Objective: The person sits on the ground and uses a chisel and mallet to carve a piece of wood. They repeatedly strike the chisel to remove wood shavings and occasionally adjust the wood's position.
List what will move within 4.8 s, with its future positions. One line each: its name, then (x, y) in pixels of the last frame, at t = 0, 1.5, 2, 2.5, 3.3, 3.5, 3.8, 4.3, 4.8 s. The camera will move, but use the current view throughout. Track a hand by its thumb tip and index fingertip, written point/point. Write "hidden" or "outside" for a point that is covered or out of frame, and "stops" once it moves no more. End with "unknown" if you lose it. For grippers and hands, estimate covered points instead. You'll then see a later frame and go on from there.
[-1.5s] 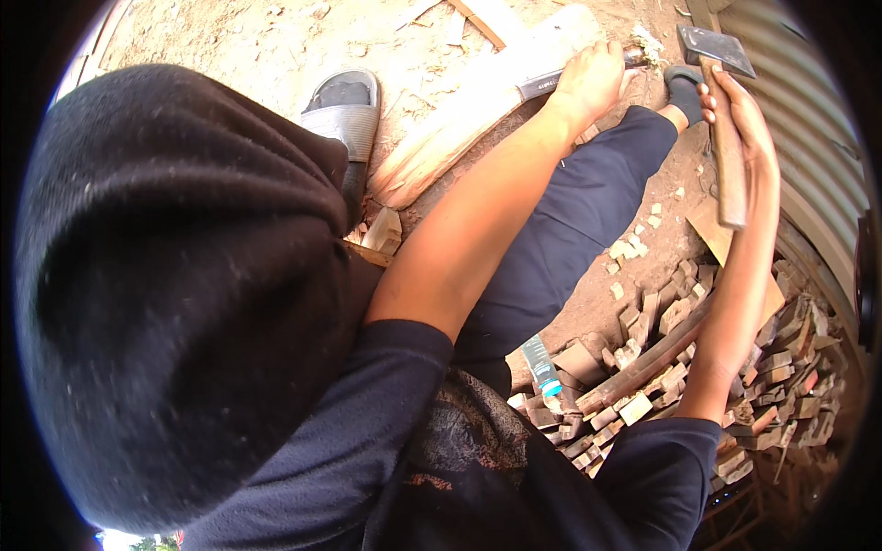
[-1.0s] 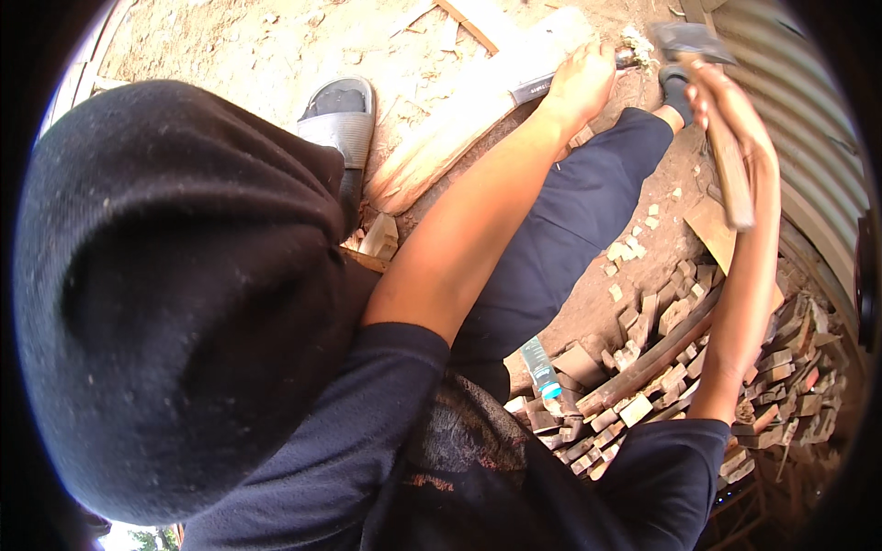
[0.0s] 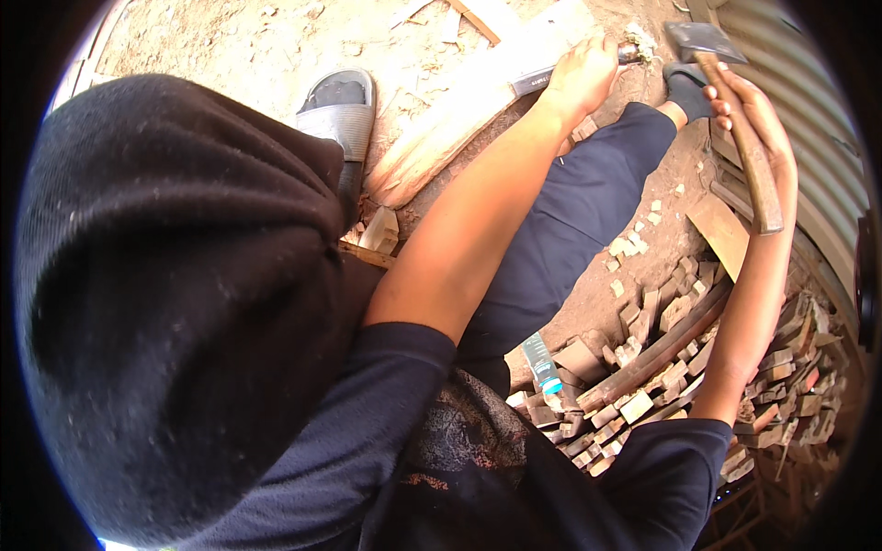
wooden-handled hatchet used as a mallet: (730, 107) (702, 85) (709, 89) (729, 88) (713, 90) (727, 87) (724, 92) (721, 68) (724, 74)
steel chisel with frayed handle: (580, 67) (559, 56) (560, 59) (564, 61) (555, 58) (570, 64) (554, 56) stops
left hand: (622, 72)/(605, 46) (608, 52)/(597, 13) (605, 54)/(594, 14) (589, 53)/(589, 16) (602, 57)/(589, 19) (602, 60)/(586, 25) (600, 48)/(578, 15) stops
right hand: (720, 65)/(708, 73) (689, 53)/(682, 65) (697, 49)/(686, 61) (716, 51)/(704, 59) (708, 58)/(696, 67) (701, 41)/(689, 51) (713, 58)/(696, 64) (705, 25)/(694, 37) (712, 46)/(702, 57)

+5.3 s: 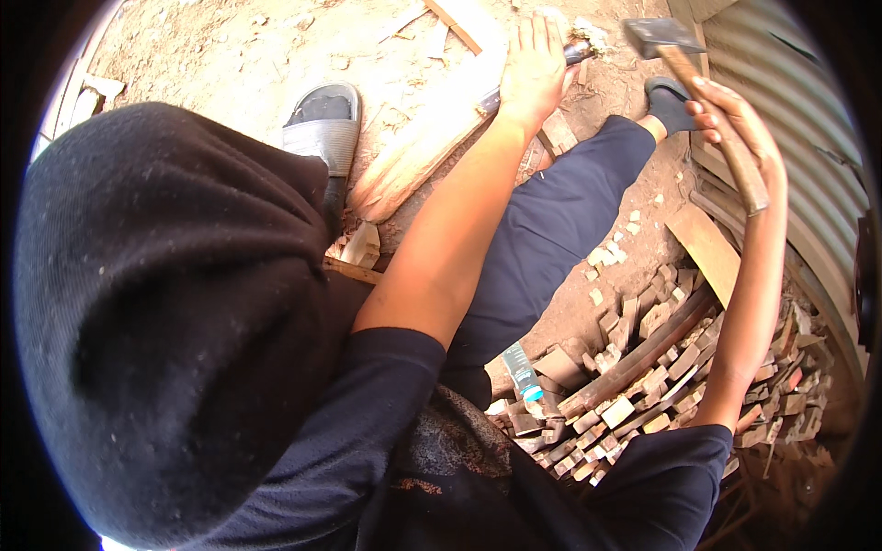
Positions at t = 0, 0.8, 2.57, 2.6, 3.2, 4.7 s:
wooden-handled hatchet used as a mallet: (703, 102) (768, 101) (535, 179) (538, 181) (543, 170) (513, 162)
steel chisel with frayed handle: (537, 73) (546, 74) (475, 45) (479, 45) (514, 41) (511, 61)
long piece of pale wood: (444, 117) (448, 115) (457, 143) (457, 143) (457, 143) (456, 110)
left hand: (576, 68)/(553, 21) (572, 68)/(553, 20) (547, 38)/(547, 22) (546, 32)/(545, 20) (574, 35)/(570, 19) (556, 6)/outside
right hand: (703, 81)/(697, 88) (764, 83)/(749, 80) (535, 165)/(530, 164) (535, 164)/(530, 163) (538, 142)/(526, 144) (593, 55)/(587, 58)

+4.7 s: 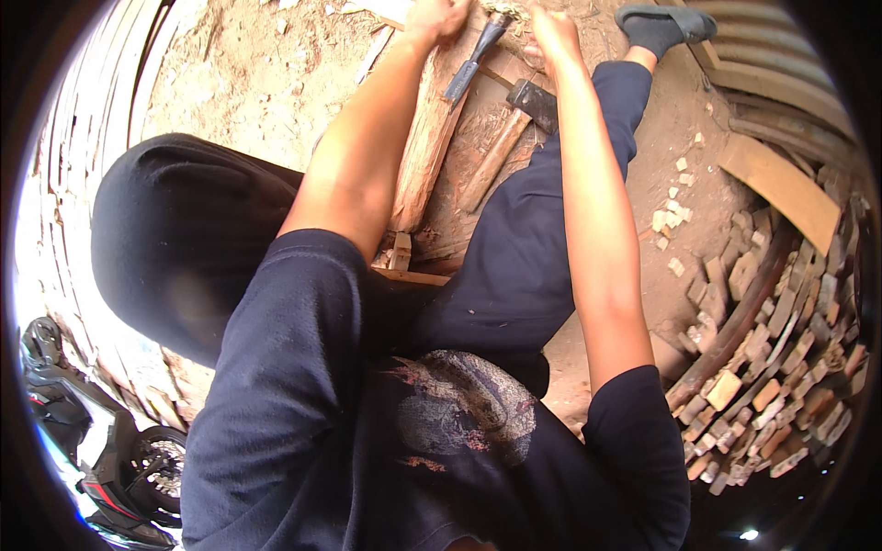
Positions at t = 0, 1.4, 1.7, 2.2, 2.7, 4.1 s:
steel chisel with frayed handle: (477, 55) (498, 77) (506, 66) (478, 40) (477, 47) (471, 50)
left hand: outside outside outside outside outside (480, 42)/outside
right hand: (537, 16)/(539, 23) (537, 23)/(543, 24) (544, 16)/(548, 26) outside outside (537, 14)/(538, 19)

